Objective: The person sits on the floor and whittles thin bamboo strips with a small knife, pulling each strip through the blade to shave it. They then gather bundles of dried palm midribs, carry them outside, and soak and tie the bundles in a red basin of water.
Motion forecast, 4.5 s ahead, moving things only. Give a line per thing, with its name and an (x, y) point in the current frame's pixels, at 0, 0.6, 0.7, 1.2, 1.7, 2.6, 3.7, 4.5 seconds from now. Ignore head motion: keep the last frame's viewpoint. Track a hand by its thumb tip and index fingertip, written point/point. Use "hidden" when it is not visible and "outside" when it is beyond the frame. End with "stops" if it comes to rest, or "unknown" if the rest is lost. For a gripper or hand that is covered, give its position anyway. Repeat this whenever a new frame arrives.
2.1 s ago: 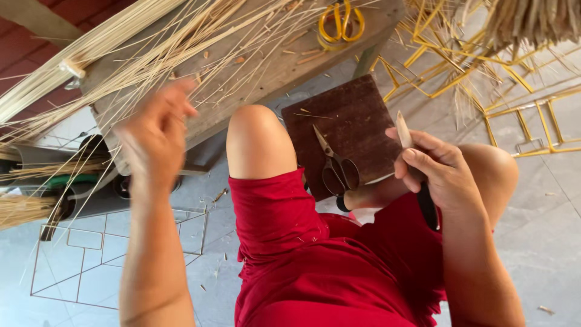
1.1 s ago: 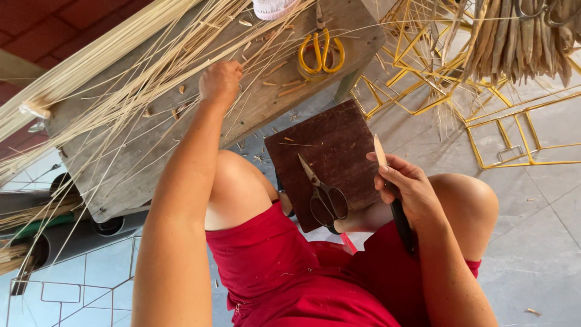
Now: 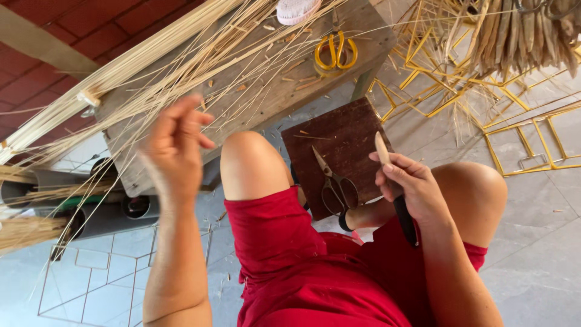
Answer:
small black-handled knife: (395, 188) (457, 238) (476, 238) (412, 240) (372, 245) (348, 265) (343, 269) (339, 269)
thin bamboo strip: hidden (363, 221) (369, 222) (382, 216) (372, 207) (363, 219) (356, 228) (351, 231)
left hand: (193, 114)/(197, 104) (306, 234)/(316, 229) (292, 237)/(300, 236) (305, 239)/(316, 233) (306, 242)/(318, 236) (315, 252)/(314, 253) (321, 257)/(321, 256) (317, 258)/(318, 254)
right hand: (386, 166)/(374, 154) (463, 222)/(471, 198) (488, 223)/(491, 198) (416, 215)/(411, 203) (370, 230)/(362, 211) (340, 251)/(330, 233) (336, 257)/(328, 246) (332, 258)/(325, 248)

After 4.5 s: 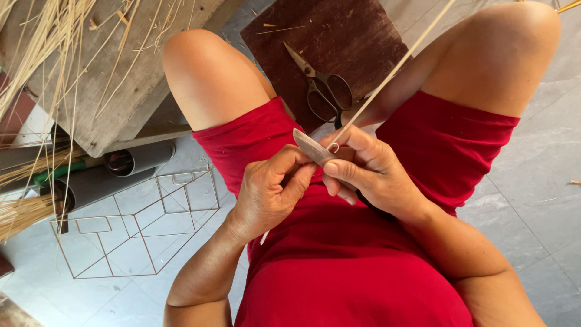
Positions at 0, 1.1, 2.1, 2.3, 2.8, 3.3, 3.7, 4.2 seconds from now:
small black-handled knife: (342, 173) (352, 163) (395, 123) (377, 137) (401, 117) (357, 139) (419, 103) (374, 126)
thin bamboo strip: (351, 122) (352, 130) (366, 124) (365, 117) (361, 112) (351, 114) (356, 121) (342, 123)
curled bamboo shaving: (333, 147) (355, 156) (400, 185) (376, 193) (405, 213) (354, 231) (249, 241) (236, 262)
left hand: (312, 166)/(313, 161) (296, 186)/(297, 173) (299, 190)/(302, 180) (309, 174)/(319, 170) (252, 178)/(262, 176) (328, 145)/(330, 149) (287, 170)/(292, 177) (319, 141)/(330, 143)
right hand: (330, 162)/(320, 152) (346, 151)/(342, 145) (395, 106)/(389, 102) (371, 119)/(366, 111) (396, 97)/(392, 90) (346, 127)/(343, 120) (417, 79)/(411, 78) (368, 111)/(360, 105)

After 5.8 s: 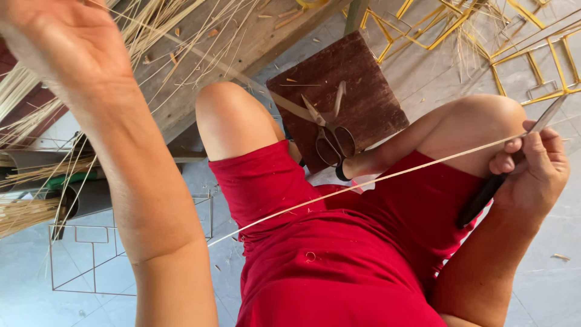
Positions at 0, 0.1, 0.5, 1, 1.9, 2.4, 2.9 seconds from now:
small black-handled knife: (511, 162) (513, 162) (528, 152) (494, 104) (510, 48) (490, 52) (481, 45)
thin bamboo strip: (359, 186) (359, 188) (366, 189) (347, 167) hidden hidden hidden
curled bamboo shaving: (231, 73) (229, 68) (220, 52) hidden hidden hidden hidden
right hand: (534, 138)/(530, 137) (536, 139)/(532, 138) (551, 125)/(547, 121) (511, 69)/(509, 70) (530, 8)/outside (503, 13)/(497, 0) (488, 4)/outside

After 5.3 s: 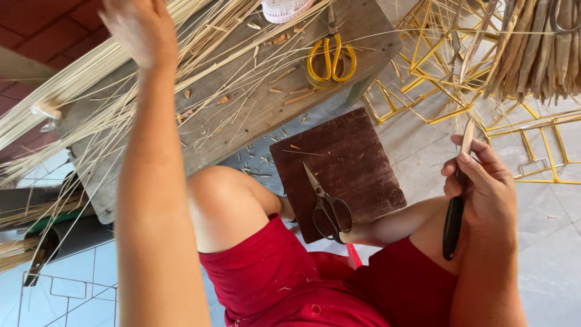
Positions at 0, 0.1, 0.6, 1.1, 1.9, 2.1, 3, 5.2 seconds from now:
small black-handled knife: (458, 188) (459, 187) (462, 177) (462, 176) (463, 179) (461, 180) (452, 189) hidden
thin bamboo strip: hidden hidden hidden hidden hidden (296, 49) (271, 47) outside
left hand: outside/(152, 4) (192, 17)/(183, 1) (284, 22)/outside (286, 14)/(266, 23) (286, 38)/(284, 31) (287, 50)/(290, 52) (272, 51)/(268, 50) (222, 303)/(228, 299)

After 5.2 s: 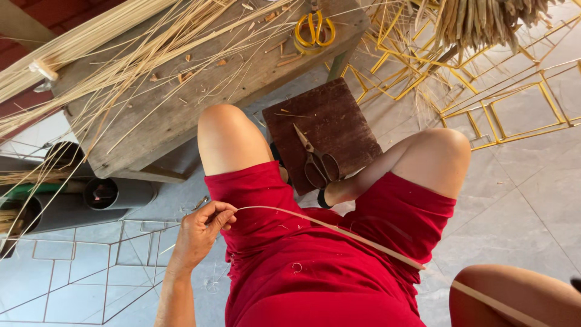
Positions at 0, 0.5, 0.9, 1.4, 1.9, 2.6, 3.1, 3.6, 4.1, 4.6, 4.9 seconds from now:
small black-handled knife: hidden (396, 181) (346, 189) (338, 199) (379, 193) (435, 186) (363, 204) (379, 200) (376, 197) (348, 209) (405, 190)
thin bamboo strip: (350, 234) (329, 143) (348, 156) (363, 155) (378, 154) (352, 162) (353, 169) (355, 171) (357, 168) (363, 165) (381, 162)
left hand: (230, 211)/(235, 211) (244, 196)/(249, 196) (259, 201)/(263, 202) (292, 190)/(301, 187) (300, 183)/(308, 183) (309, 180)/(316, 179) (312, 187)/(319, 180) (298, 193)/(303, 186) (276, 197)/(282, 191) (283, 198)/(289, 191) (265, 199)/(270, 192)

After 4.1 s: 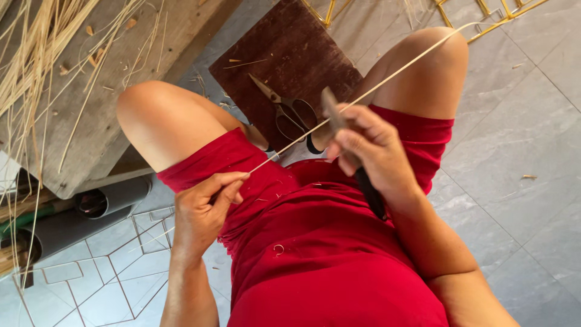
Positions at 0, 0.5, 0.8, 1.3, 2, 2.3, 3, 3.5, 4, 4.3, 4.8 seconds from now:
small black-handled knife: (353, 153) (323, 174) (385, 136) (374, 137) (338, 165) (322, 187) (342, 159) (386, 135) (338, 159) (390, 132) (372, 138)
thin bamboo strip: (322, 124) (330, 116) (351, 107) (336, 106) (292, 116) (289, 139) (311, 128) (319, 123) (320, 117) (334, 111) (347, 99)
left hand: (238, 183)/(243, 174) (248, 180)/(252, 171) (229, 187)/(233, 177) (207, 186)/(211, 174) (227, 173)/(231, 166) (240, 177)/(245, 169) (230, 196)/(230, 169) (226, 183)/(234, 178) (264, 168)/(275, 163) (221, 182)/(232, 175) (229, 174)/(240, 166)
right hand: (346, 132)/(338, 113) (311, 157)/(298, 137) (376, 108)/(364, 90) (365, 112)/(354, 93) (322, 145)/(304, 123) (305, 173)/(284, 147) (334, 138)/(325, 113) (378, 108)/(376, 82) (327, 139)/(317, 117) (383, 105)/(377, 82) (367, 113)/(361, 89)

